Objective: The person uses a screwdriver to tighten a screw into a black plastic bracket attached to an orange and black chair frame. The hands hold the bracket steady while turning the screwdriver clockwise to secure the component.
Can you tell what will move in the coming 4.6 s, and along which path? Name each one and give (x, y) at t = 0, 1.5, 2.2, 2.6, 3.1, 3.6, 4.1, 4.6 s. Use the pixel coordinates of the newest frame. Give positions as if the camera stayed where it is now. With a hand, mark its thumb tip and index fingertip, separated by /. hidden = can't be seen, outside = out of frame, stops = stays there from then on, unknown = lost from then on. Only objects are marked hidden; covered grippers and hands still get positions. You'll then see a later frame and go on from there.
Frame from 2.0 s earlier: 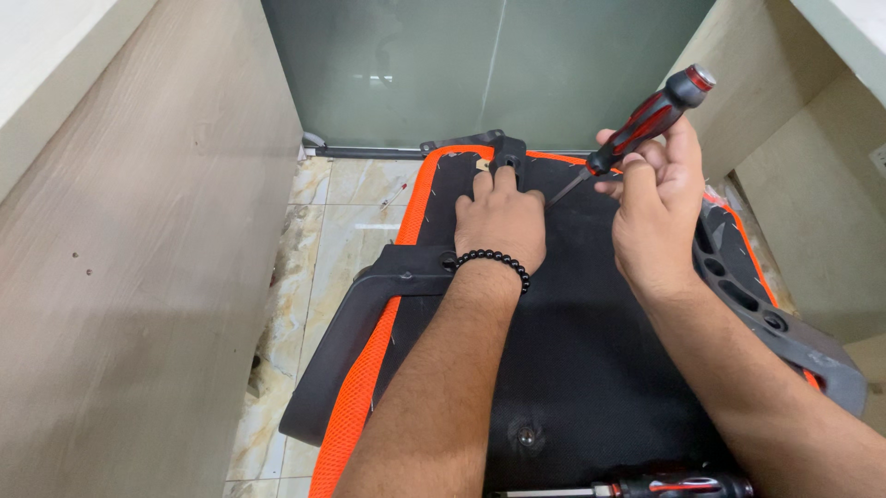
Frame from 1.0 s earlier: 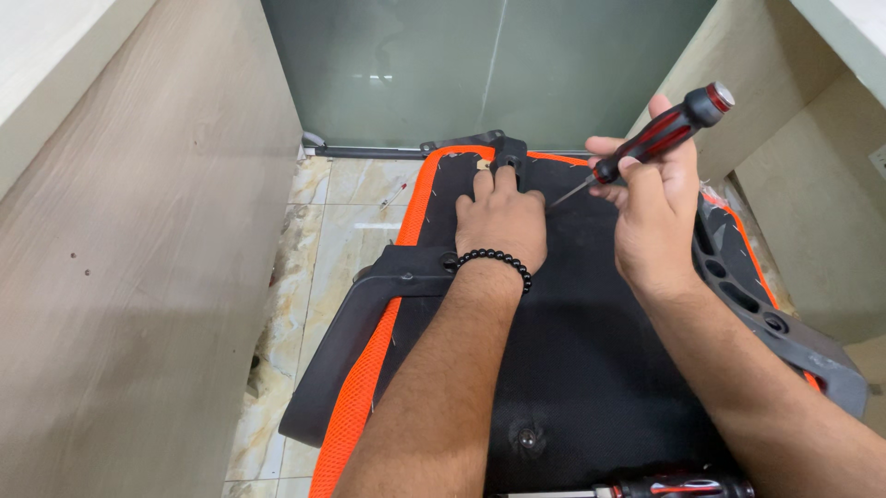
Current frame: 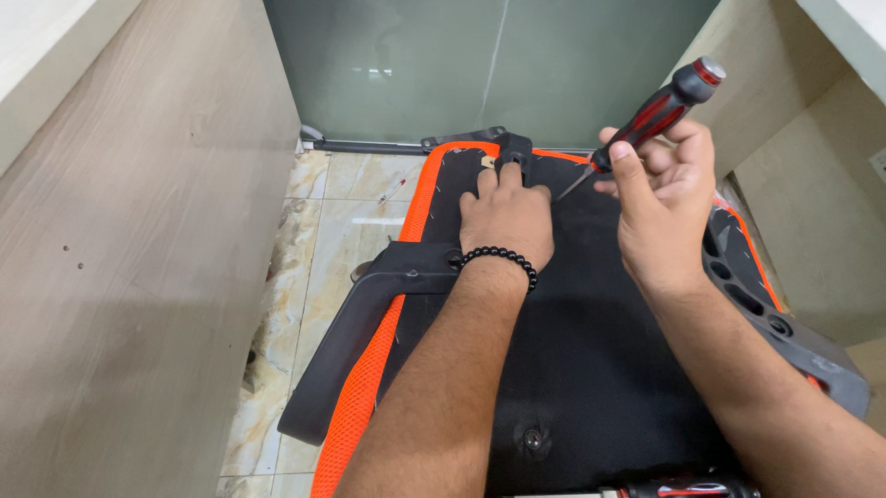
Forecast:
red and black screwdriver: (645, 125) (618, 108) (611, 111) (607, 110) (607, 110) (615, 111) (625, 110) (617, 106)
left hand: (536, 222)/(539, 207) (552, 223)/(543, 205) (555, 210)/(546, 201) (556, 200)/(549, 204) (556, 209)/(545, 207) (533, 216)/(529, 210) (535, 222)/(535, 213) (537, 226)/(539, 212)
right hand: (620, 142)/(648, 118) (581, 151)/(597, 130) (566, 166)/(574, 132) (565, 167)/(569, 133) (564, 169)/(575, 137) (569, 168)/(580, 132) (587, 144)/(608, 137) (578, 150)/(585, 130)

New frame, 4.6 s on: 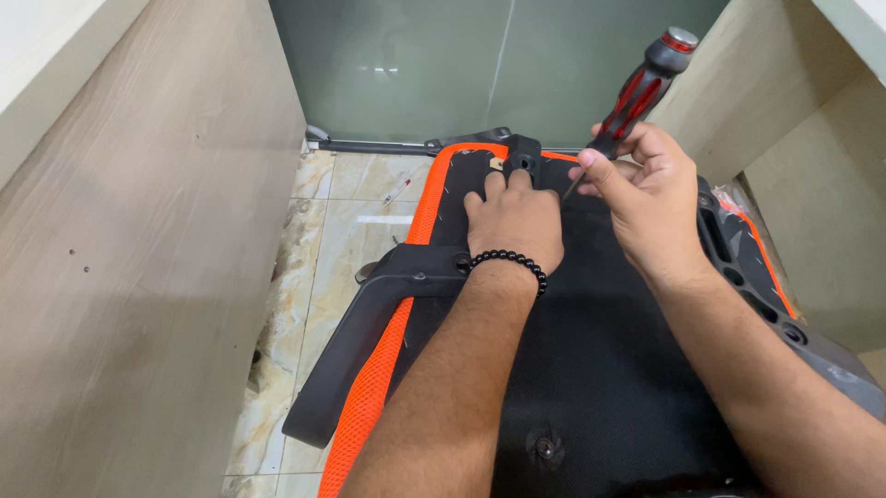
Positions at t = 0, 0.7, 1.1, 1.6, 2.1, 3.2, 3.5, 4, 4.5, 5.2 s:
red and black screwdriver: (629, 109) (628, 107) (631, 119) (664, 112) (675, 118) (634, 144) (624, 148) (604, 158) (582, 175) (572, 180)
left hand: (545, 230)/(547, 215) (546, 233)/(546, 217) (545, 231)/(544, 216) (539, 216)/(542, 204) (537, 216)/(535, 212) (487, 258)/(486, 243) (484, 256)/(487, 234) (466, 267)/(477, 255) (469, 272)/(478, 258) (472, 285)/(475, 268)
right hand: (588, 154)/(595, 132) (598, 147)/(604, 120) (607, 159)/(617, 117) (635, 149)/(660, 95) (641, 147)/(676, 97) (608, 172)/(641, 120) (599, 177)/(632, 122) (580, 189)/(609, 133) (562, 208)/(583, 146) (553, 217)/(571, 152)

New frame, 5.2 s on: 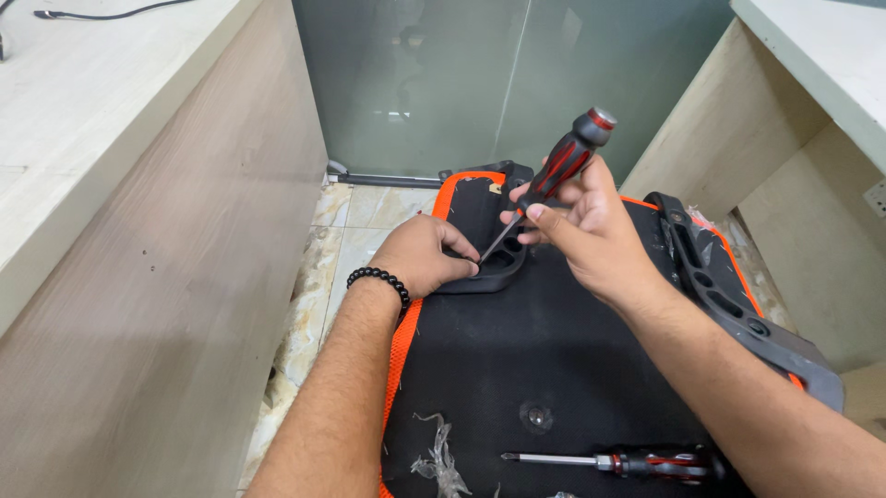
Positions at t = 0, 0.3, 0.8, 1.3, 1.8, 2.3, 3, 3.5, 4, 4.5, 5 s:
red and black screwdriver: (551, 177) (551, 178) (541, 183) (545, 182) (544, 180) (558, 195) (569, 205) (567, 204) (568, 205) (569, 202) (567, 197)
right hand: (536, 207)/(550, 156) (536, 208)/(553, 153) (528, 212)/(542, 160) (519, 205)/(525, 169) (543, 177)/(550, 132) (574, 198)/(575, 152) (580, 197)/(602, 161) (575, 197)/(604, 153) (571, 202)/(592, 158) (577, 206)/(588, 159) (581, 203)/(586, 154)

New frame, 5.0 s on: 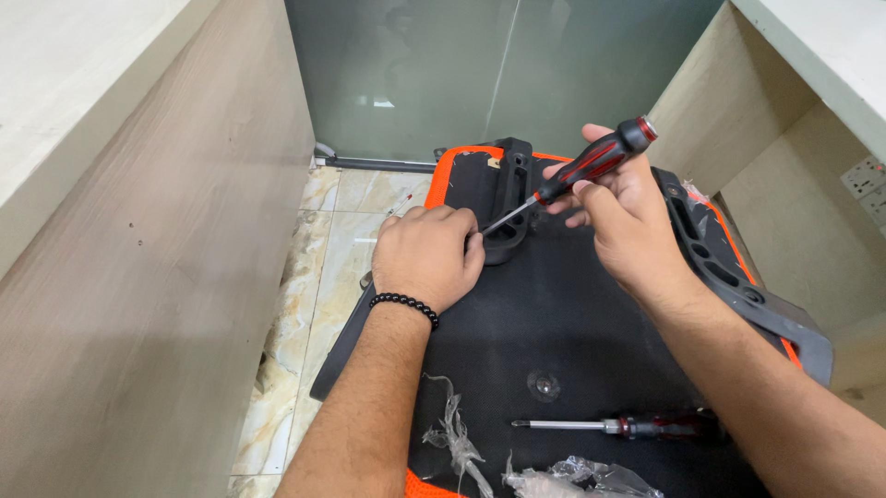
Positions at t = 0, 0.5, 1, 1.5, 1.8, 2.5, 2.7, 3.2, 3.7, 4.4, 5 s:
right hand: (587, 180)/(592, 131) (573, 171)/(581, 118) (567, 177)/(583, 134) (565, 179)/(581, 140) (583, 174)/(585, 125) (581, 174)/(592, 137) (585, 178)/(592, 131) (583, 175)/(594, 133) (577, 175)/(588, 137) (595, 183)/(593, 134) (576, 181)/(594, 146)

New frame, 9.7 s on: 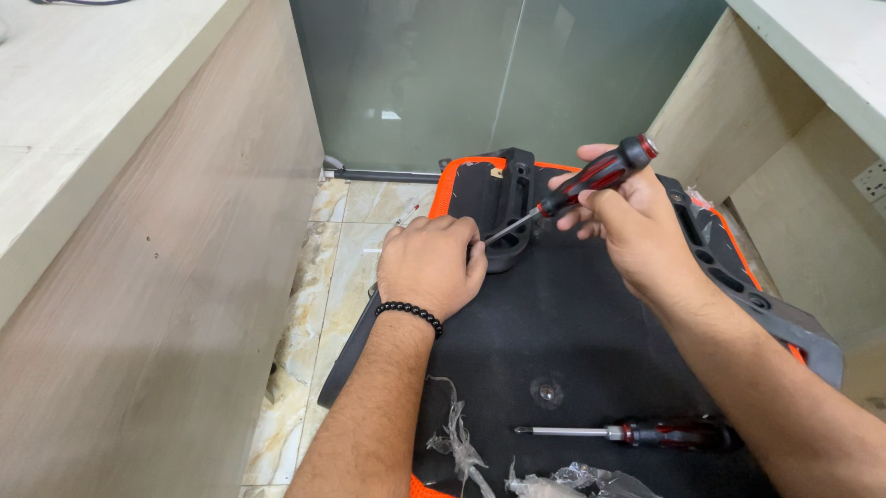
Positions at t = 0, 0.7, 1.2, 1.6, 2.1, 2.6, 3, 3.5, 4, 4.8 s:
right hand: (590, 189)/(588, 156) (589, 174)/(582, 165) (591, 183)/(590, 157) (583, 187)/(590, 156) (594, 188)/(593, 151) (586, 188)/(587, 155) (587, 188)/(591, 157) (575, 179)/(583, 169) (580, 181)/(585, 164) (577, 187)/(594, 154)

